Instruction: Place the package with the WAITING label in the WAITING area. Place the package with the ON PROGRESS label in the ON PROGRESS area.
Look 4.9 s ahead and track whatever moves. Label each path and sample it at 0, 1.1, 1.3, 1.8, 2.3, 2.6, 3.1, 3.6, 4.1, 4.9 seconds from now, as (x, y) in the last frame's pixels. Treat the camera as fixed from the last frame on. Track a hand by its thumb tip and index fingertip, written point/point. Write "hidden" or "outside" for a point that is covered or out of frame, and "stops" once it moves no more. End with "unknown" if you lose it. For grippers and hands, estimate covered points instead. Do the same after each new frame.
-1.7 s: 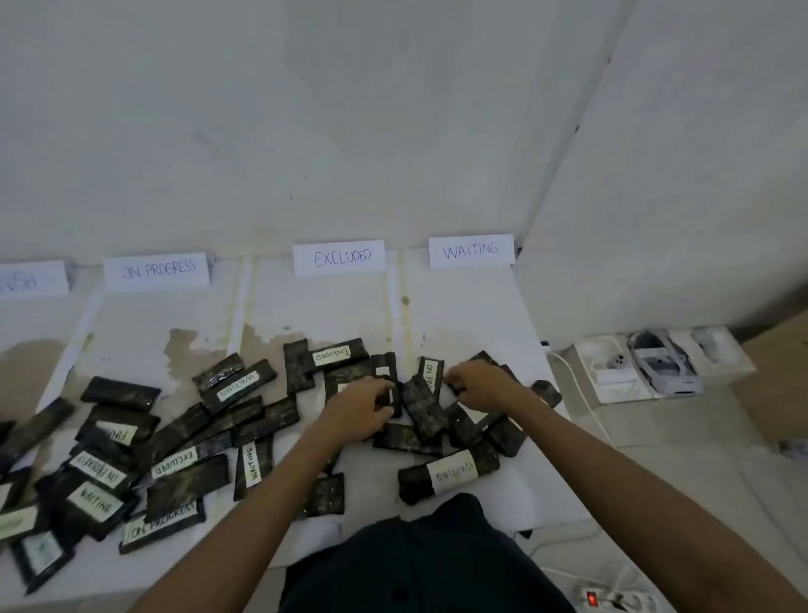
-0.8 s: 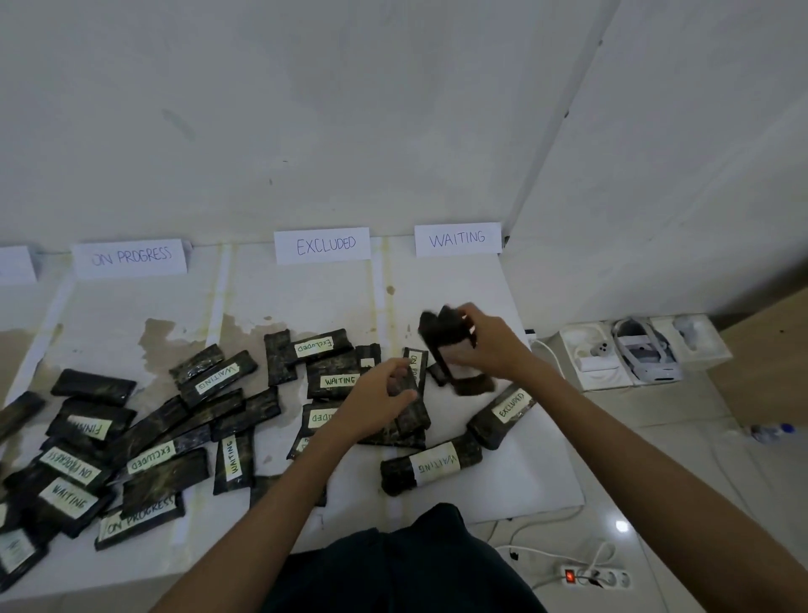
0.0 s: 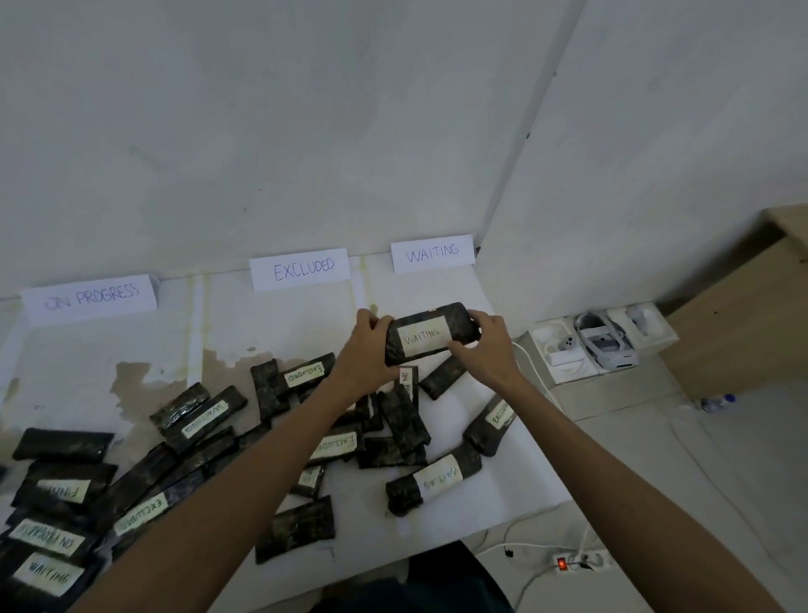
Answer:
thick black WAITING package: (429, 334) (455, 283) stops
small black ON PROGRESS package: (443, 375) (443, 375) (443, 375) (438, 375) (432, 357) (400, 356) (295, 394) (143, 382) (142, 329) (142, 335)
left hand: (396, 369)/(390, 324) (430, 303)/(428, 271) (433, 319)/(432, 294) (423, 386)/(423, 361) (419, 366)/(402, 345) (411, 375)/(395, 352) (282, 429)/(277, 386) (109, 407)/(122, 373) (112, 346)/(123, 318) (145, 382)/(153, 371)
right hand: (450, 342)/(466, 313) (482, 290)/(486, 275) (481, 308)/(478, 292) (456, 380)/(441, 370) (444, 362)/(436, 357) (395, 371)/(401, 370) (311, 389)/(315, 366) (195, 380)/(195, 360) (176, 349)/(174, 330) (195, 409)/(184, 396)

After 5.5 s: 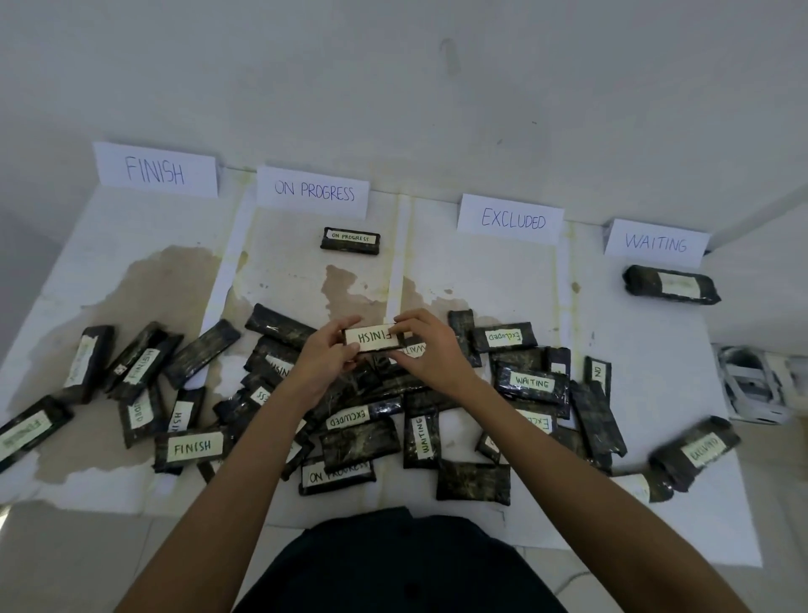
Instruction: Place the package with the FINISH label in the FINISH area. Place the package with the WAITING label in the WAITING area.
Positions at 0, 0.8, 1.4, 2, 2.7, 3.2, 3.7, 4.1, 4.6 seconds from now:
small black FINISH package: (375, 337) (318, 337) (197, 286) (204, 213) (193, 213) stops
slim black WAITING package: (280, 326) (280, 326) (280, 326) (283, 331) (274, 299) (255, 310) (251, 323) (313, 337) (501, 343)
left hand: (357, 348)/(362, 320) (322, 350)/(307, 314) (183, 306)/(197, 270) (179, 221)/(202, 197) (202, 268)/(216, 248) (218, 314)/(230, 294) (214, 310)/(231, 292) (279, 329)/(292, 299) (428, 327)/(441, 292)
right hand: (390, 351)/(392, 331) (326, 342)/(328, 328) (242, 308)/(248, 298) (256, 301)/(256, 286) (249, 298)/(252, 264) (271, 313)/(281, 278) (262, 346)/(265, 303) (326, 365)/(325, 320) (517, 367)/(516, 326)

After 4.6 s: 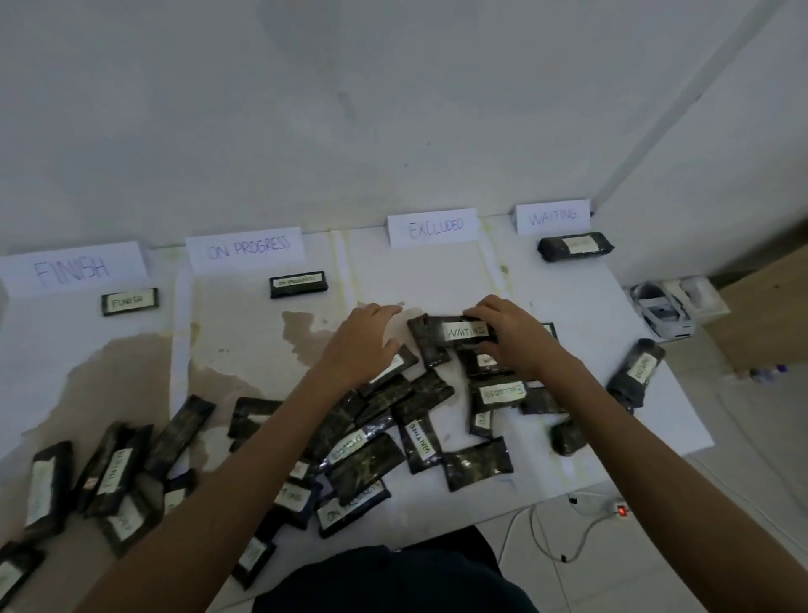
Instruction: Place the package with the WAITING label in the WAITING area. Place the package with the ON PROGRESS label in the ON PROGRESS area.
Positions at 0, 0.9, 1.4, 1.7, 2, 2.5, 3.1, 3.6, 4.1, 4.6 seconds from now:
slim black WAITING package: (462, 331) (540, 266) (512, 260) (517, 259) stops
flat black ON PROGRESS package: (549, 332) (549, 332) (549, 332) (549, 332) (549, 332) (555, 331) (473, 330) (354, 319) (303, 325) (303, 325)
left hand: (398, 335)/(399, 303) (516, 270)/(509, 249) (496, 267)/(492, 244) (496, 272)/(494, 248) (519, 310)/(518, 290) (534, 333)/(528, 312) (463, 324)/(461, 326) (330, 339)/(308, 319) (277, 347)/(260, 321) (307, 368)/(298, 340)
right hand: (482, 346)/(469, 312) (560, 270)/(547, 252) (528, 259)/(517, 246) (533, 259)/(521, 241) (549, 313)/(530, 296) (557, 319)/(549, 306) (487, 350)/(478, 317) (379, 329)/(364, 304) (324, 326)/(310, 311) (377, 372)/(356, 359)

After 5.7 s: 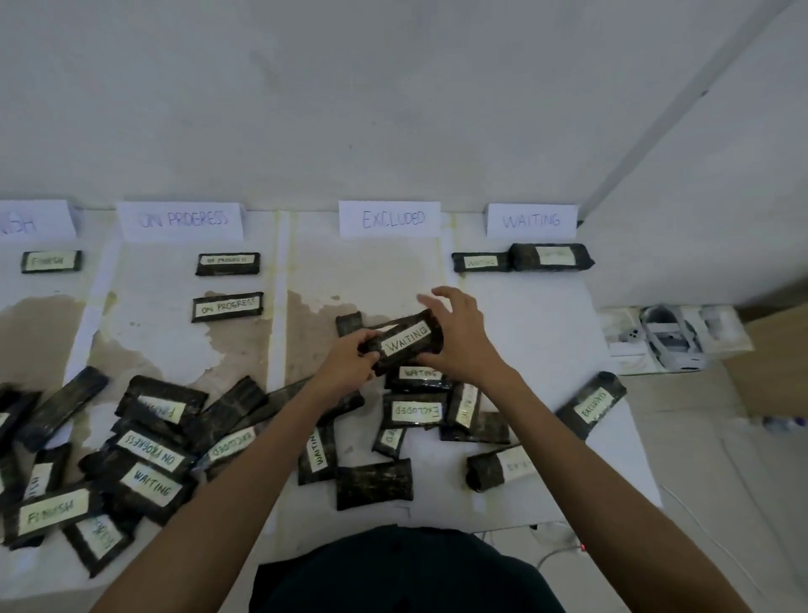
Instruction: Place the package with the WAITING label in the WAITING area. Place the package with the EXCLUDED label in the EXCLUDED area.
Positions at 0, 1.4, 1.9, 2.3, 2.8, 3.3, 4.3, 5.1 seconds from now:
flat black WAITING package: (404, 339) (553, 296) stops
thick black EXCLUDED package: (590, 406) (590, 406) (580, 415) (571, 384) (447, 288) (404, 261) stops
flat black EXCLUDED package: (395, 332) (395, 332) (395, 332) (395, 332) (395, 332) (395, 332) (346, 288) (337, 265)
left hand: (373, 352)/(380, 334) (521, 335)/(530, 313) (523, 391)/(531, 364) (521, 371)/(528, 344) (392, 301)/(388, 279) (362, 285)/(353, 265) (343, 321)/(330, 286) (319, 275)/(326, 251)
right hand: (416, 353)/(422, 296) (586, 323)/(569, 306) (613, 430)/(585, 400) (595, 399)/(578, 365) (458, 308)/(458, 272) (411, 277)/(411, 246) (340, 288)/(357, 280) (340, 328)/(358, 310)

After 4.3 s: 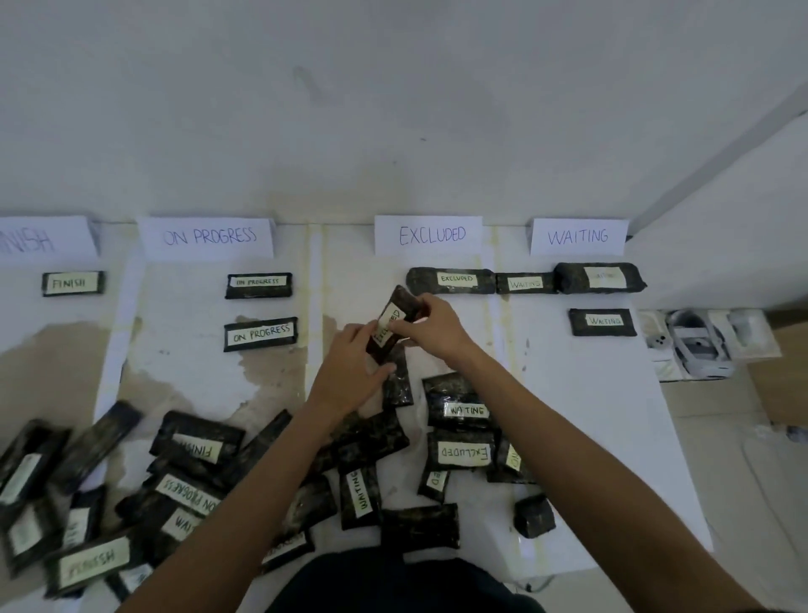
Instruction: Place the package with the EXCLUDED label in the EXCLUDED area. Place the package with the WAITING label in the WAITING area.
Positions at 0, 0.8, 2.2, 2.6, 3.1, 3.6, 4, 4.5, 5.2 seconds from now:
flat black EXCLUDED package: (393, 324) (374, 287) (367, 285) stops
small black WAITING package: (396, 378) (394, 372) (384, 360) (467, 343) (531, 315) stops
black ON PROGRESS package: (448, 386) (448, 386) (448, 386) (448, 386) (448, 386) (448, 386) (448, 386) (448, 386) (466, 382)
left hand: (391, 362)/(374, 321) (356, 298)/(362, 270) (391, 386)/(376, 366) (467, 366)/(457, 352) (462, 326)/(471, 293) (435, 313)/(436, 281) (398, 328)/(384, 294) (425, 361)/(426, 341) (451, 381)/(451, 373)
right hand: (388, 325)/(404, 314) (381, 359)/(398, 338) (387, 393)/(393, 359) (473, 375)/(479, 338) (551, 322)/(537, 300) (500, 296)/(494, 269) (476, 288)/(462, 273) (470, 354)/(456, 338) (485, 378)/(479, 366)

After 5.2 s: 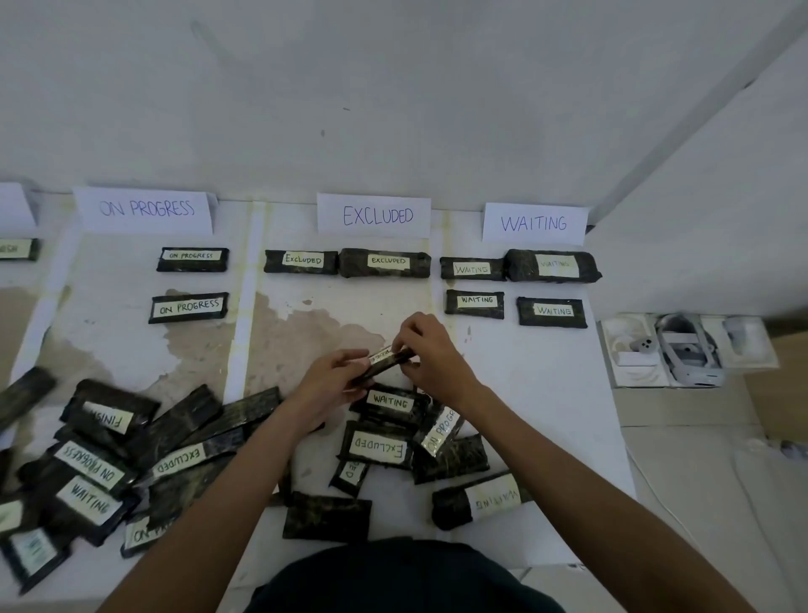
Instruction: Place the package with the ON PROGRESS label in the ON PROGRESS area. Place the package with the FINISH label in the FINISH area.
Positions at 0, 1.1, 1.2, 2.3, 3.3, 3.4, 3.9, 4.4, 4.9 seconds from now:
black ON PROGRESS package: (383, 363) (298, 365) (274, 363) (102, 274) (100, 258) stops
wide black FINISH package: (110, 412) (110, 412) (110, 412) (110, 412) (110, 412) (111, 407) (105, 379) (41, 368) outside
left hand: (366, 361)/(370, 353) (295, 396)/(288, 341) (266, 395)/(263, 343) (65, 292)/(94, 258) (71, 360)/(97, 331) (70, 392)/(92, 361) (53, 401)/(60, 371) (24, 404)/(25, 372) outside
right hand: (404, 360)/(396, 346) (289, 374)/(299, 364) (263, 373)/(274, 365) (185, 325)/(173, 293) (121, 373)/(123, 350) (104, 411)/(119, 378) (95, 398)/(112, 379) (12, 380)/(53, 372) outside/(1, 339)

